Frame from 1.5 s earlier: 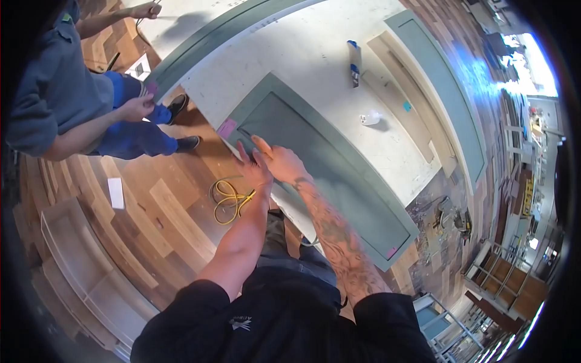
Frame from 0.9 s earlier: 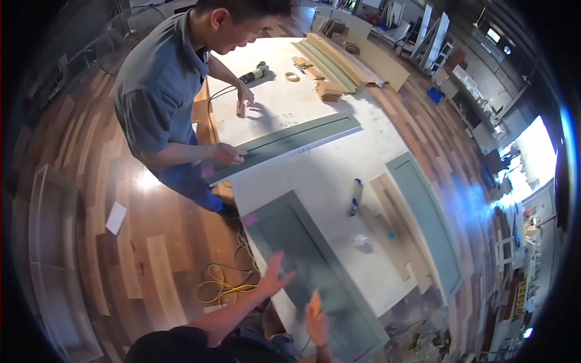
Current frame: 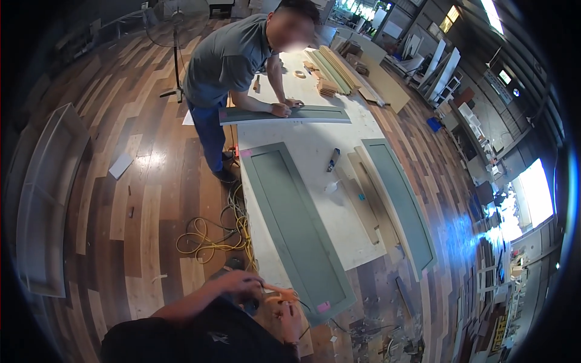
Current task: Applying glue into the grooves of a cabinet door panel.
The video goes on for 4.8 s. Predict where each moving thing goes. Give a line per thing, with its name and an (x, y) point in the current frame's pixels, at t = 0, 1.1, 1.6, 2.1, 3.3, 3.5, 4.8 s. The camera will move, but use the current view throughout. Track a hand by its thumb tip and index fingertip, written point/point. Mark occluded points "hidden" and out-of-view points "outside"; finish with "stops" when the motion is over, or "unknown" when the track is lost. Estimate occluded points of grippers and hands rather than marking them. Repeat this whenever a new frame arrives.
white glue bottle with thin nozzle: (331, 188) (331, 188) (331, 188) (331, 188) (283, 181) (270, 178) (265, 170)
orange air blow gun: (283, 294) (195, 272) (207, 251) hidden (231, 225) (232, 220) (234, 217)
left hand: (259, 285)/(262, 281) (191, 264)/(193, 262) (198, 242)/(204, 244) (224, 205)/(225, 209) (243, 209)/(242, 219) stops
right hand: (288, 303)/(285, 301) (329, 306)/(329, 303) (339, 238)/(339, 237) (317, 193)/(332, 192) (286, 186)/(288, 180) (274, 180)/(274, 176) (272, 169)/(267, 175)

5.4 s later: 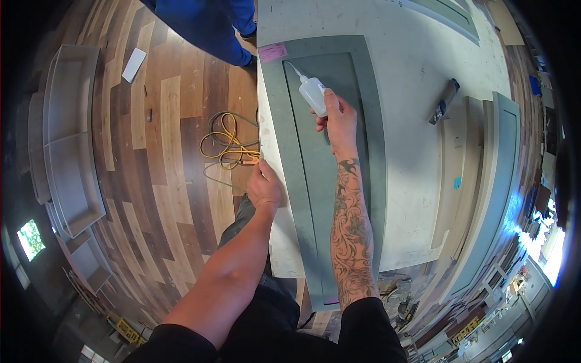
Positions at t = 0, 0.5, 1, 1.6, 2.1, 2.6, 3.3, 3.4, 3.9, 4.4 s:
white glue bottle with thin nozzle: (313, 94) (317, 90) (322, 80) (325, 81) (328, 82) (333, 83) (341, 83) (342, 82) (349, 82) (353, 82)
right hand: (328, 90)/(316, 97) (326, 87)/(324, 89) (327, 77)/(331, 75) (331, 80)/(334, 77) (333, 81)/(338, 77) (340, 81)/(343, 78) (350, 82)/(353, 79) (350, 82)/(354, 78) (356, 83)/(361, 79) (359, 82)/(365, 79)

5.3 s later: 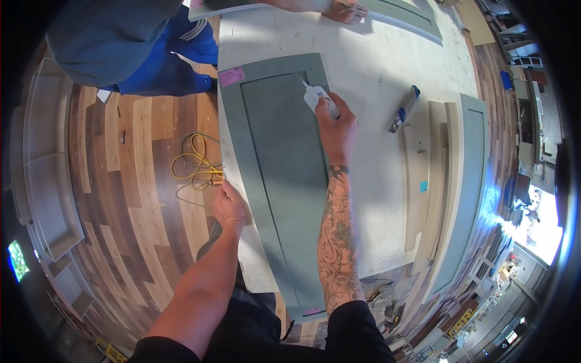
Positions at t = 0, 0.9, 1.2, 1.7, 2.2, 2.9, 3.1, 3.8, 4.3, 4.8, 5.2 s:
white glue bottle with thin nozzle: (318, 100) (320, 99) (321, 99) (323, 99) (325, 101) (320, 105) (316, 106) (308, 106) (304, 109) stops
right hand: (322, 100)/(330, 95) (323, 101)/(331, 95) (324, 101)/(333, 96) (326, 102)/(337, 95) (325, 104)/(338, 94) (318, 107)/(331, 95) (313, 109)/(327, 96) (299, 111)/(317, 97) (293, 113)/(316, 102) stops

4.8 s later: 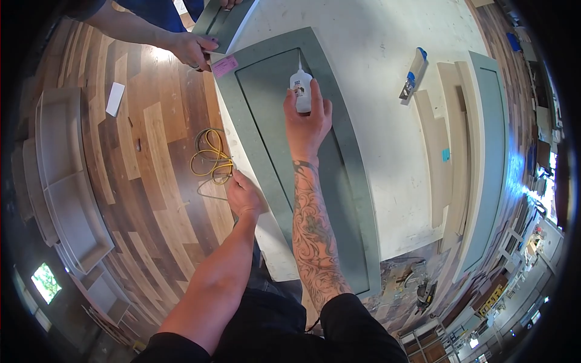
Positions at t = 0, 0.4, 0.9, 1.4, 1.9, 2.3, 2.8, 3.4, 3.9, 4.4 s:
white glue bottle with thin nozzle: (301, 89) (305, 89) (307, 89) (307, 87) (289, 105) (267, 99) (266, 95) (267, 94) (271, 98) (273, 101)
right hand: (289, 94)/(314, 80) (292, 94)/(317, 79) (297, 95)/(317, 80) (298, 91)/(318, 78) (294, 107)/(301, 97) (276, 97)/(280, 92) (268, 93)/(276, 86) (271, 94)/(278, 87) (274, 96)/(280, 90) (275, 98)/(282, 92)

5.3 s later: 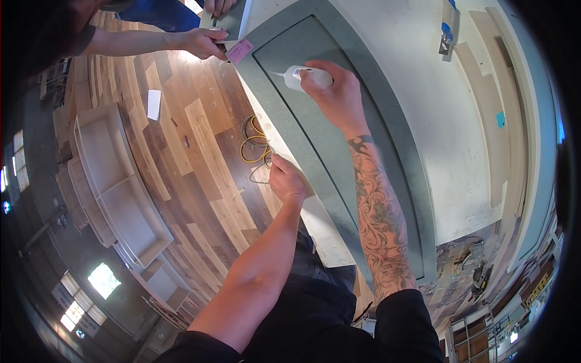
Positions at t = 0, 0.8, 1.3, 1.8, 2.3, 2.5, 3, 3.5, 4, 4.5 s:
white glue bottle with thin nozzle: (301, 78) (300, 77) (300, 76) (298, 74) (297, 79) (300, 82) (302, 85) (304, 89) stops
right hand: (302, 75)/(310, 67) (301, 75)/(308, 67) (301, 75)/(308, 67) (299, 72)/(307, 65) (298, 76)/(306, 68) (301, 79)/(309, 71) (303, 83)/(311, 75) (305, 86)/(313, 76) stops

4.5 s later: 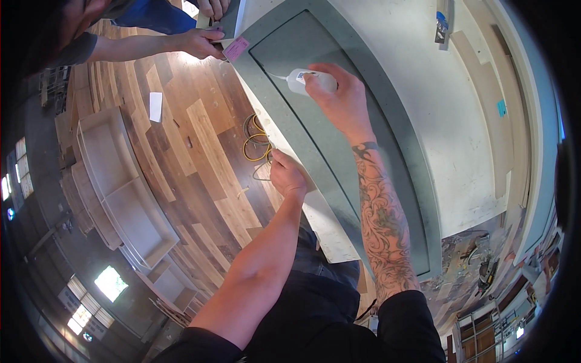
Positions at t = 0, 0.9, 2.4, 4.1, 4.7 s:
white glue bottle with thin nozzle: (305, 82) (332, 89) (300, 89) (294, 94) (297, 95)
right hand: (307, 80)/(313, 71) (330, 100)/(336, 83) (300, 102)/(308, 72) (296, 105)/(300, 84) (300, 107)/(302, 82)

